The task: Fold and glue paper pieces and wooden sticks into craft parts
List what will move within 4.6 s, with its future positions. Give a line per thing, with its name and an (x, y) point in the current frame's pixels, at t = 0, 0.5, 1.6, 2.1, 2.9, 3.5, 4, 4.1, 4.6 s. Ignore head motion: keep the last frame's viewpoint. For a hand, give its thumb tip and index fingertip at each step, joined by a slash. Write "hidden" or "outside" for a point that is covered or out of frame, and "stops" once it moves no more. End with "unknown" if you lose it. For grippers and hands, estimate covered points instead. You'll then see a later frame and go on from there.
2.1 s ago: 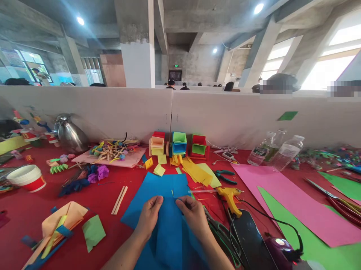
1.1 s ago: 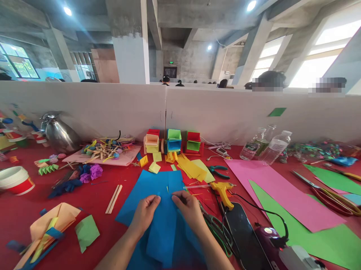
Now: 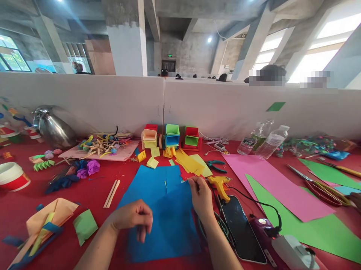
small blue paper rectangle: (171, 212) (165, 214) (163, 215) (165, 212) (151, 188) (157, 188) (162, 182) (166, 184) (167, 185)
left hand: (152, 211)/(148, 226) (167, 204)/(162, 214) (160, 193)/(156, 205) (164, 197)/(166, 204) (149, 183)/(153, 181) (153, 186)/(153, 187) (154, 188)/(153, 190) (158, 190)/(158, 194) (162, 194)/(162, 200)
right hand: (189, 179)/(188, 184) (174, 186)/(172, 185) (171, 188)/(172, 193) (173, 186)/(173, 190) (165, 195)/(170, 201) (167, 191)/(172, 197) (168, 191)/(170, 192) (163, 193)/(166, 198) (163, 193)/(166, 198)

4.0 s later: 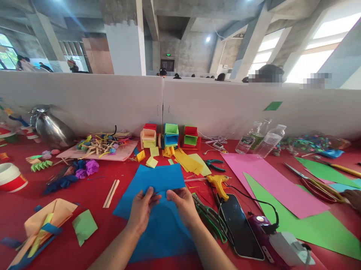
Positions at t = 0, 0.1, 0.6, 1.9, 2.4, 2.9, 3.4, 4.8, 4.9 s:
small blue paper rectangle: (162, 181) (166, 183) (166, 184) (164, 183) (165, 176) (162, 176) (156, 189) (160, 189) (154, 187)
left hand: (154, 187)/(152, 190) (157, 189)/(158, 193) (162, 193)/(162, 199) (146, 182)/(146, 186) (163, 177)/(164, 179) (155, 178)/(157, 179) (154, 177)/(166, 178) unknown

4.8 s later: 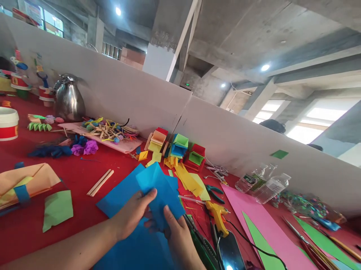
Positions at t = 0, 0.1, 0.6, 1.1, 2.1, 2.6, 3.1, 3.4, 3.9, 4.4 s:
small blue paper rectangle: (160, 194) (157, 189) (163, 198) (168, 197) (168, 192) (172, 192) (171, 190) (167, 191) (170, 190) (171, 190)
right hand: (169, 204)/(161, 202) (163, 214)/(163, 199) (170, 219)/(156, 215) (166, 218)/(158, 212) (172, 205)/(173, 203) (178, 200)/(177, 205) (170, 208)/(169, 207) (171, 206)/(168, 203) (172, 203)/(169, 202) (175, 200)/(174, 207)

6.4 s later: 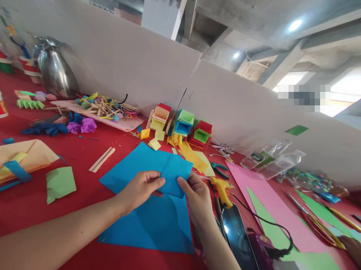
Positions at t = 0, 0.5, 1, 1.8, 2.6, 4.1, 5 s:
small blue paper rectangle: (175, 175) (171, 185) (170, 178) (160, 179) (162, 190) (162, 190) (165, 184)
left hand: (169, 177)/(156, 186) (166, 173)/(167, 180) (160, 165)/(171, 171) (171, 184)/(175, 178) (165, 171)/(175, 187) (170, 174)/(169, 187) (174, 196)/(174, 183)
right hand: (180, 177)/(179, 172) (177, 183)/(173, 176) (179, 184)/(172, 171) (174, 185)/(173, 173) (174, 182)/(174, 182) (177, 187)/(177, 192) (174, 183)/(176, 177)

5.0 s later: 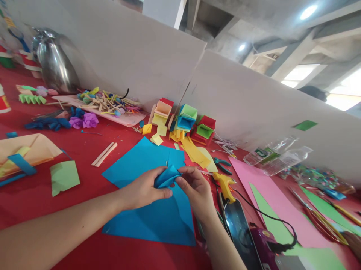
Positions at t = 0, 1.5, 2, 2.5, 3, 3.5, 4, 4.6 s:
small blue paper rectangle: (168, 178) (169, 185) (168, 187) (168, 184) (167, 184) (167, 185) (170, 184) (175, 186)
left hand: (177, 191)/(177, 178) (169, 168)/(182, 180) (174, 175)/(179, 180) (174, 170)/(175, 181) (172, 169)/(173, 180) (171, 170)/(177, 182) (179, 189)/(180, 184) (177, 189)/(185, 184)
right hand: (178, 178)/(179, 172) (182, 175)/(182, 175) (182, 180)/(181, 179) (184, 182)/(185, 185) (182, 178)/(182, 181) (179, 180)/(182, 184) (179, 177)/(181, 178) (179, 182)/(182, 171)

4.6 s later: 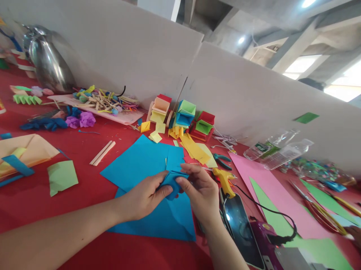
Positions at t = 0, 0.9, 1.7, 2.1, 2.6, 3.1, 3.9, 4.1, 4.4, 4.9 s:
small blue paper rectangle: (173, 183) (168, 178) (164, 182) (164, 182) (166, 178) (164, 178) (169, 179) stops
left hand: (175, 186)/(183, 181) (173, 183)/(176, 179) (155, 185)/(164, 179) (164, 188)/(164, 180) (170, 179)/(165, 188) (172, 179)/(172, 175) (170, 175)/(169, 175) (171, 176)/(170, 173) (171, 176)/(173, 172) (168, 170)/(176, 168)
right hand: (177, 178)/(180, 167) (182, 180)/(180, 177) (175, 181)/(171, 181) (176, 180)/(172, 181) (177, 177)/(173, 174) (173, 178)/(172, 179) (174, 178)/(171, 172) (175, 177)/(171, 169) (176, 176)/(171, 171) (178, 174)/(174, 170)

